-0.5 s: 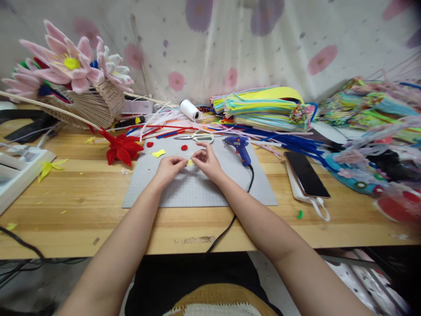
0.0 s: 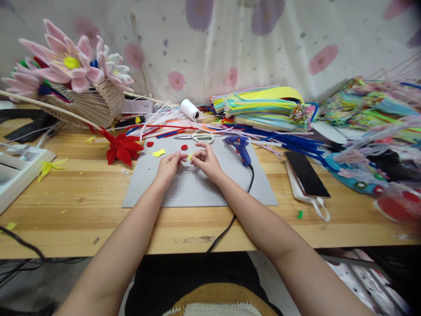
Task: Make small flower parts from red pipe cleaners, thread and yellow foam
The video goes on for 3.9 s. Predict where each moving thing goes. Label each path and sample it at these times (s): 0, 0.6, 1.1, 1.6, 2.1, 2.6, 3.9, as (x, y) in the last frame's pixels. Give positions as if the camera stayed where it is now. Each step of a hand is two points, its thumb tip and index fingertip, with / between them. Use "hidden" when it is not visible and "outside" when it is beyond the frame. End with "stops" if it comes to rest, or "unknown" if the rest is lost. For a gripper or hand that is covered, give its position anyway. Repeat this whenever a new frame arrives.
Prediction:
left hand: (184, 151)/(188, 157) (188, 156)/(187, 159) (189, 151)/(187, 156) (186, 152)/(182, 156) (191, 154)/(189, 156) stops

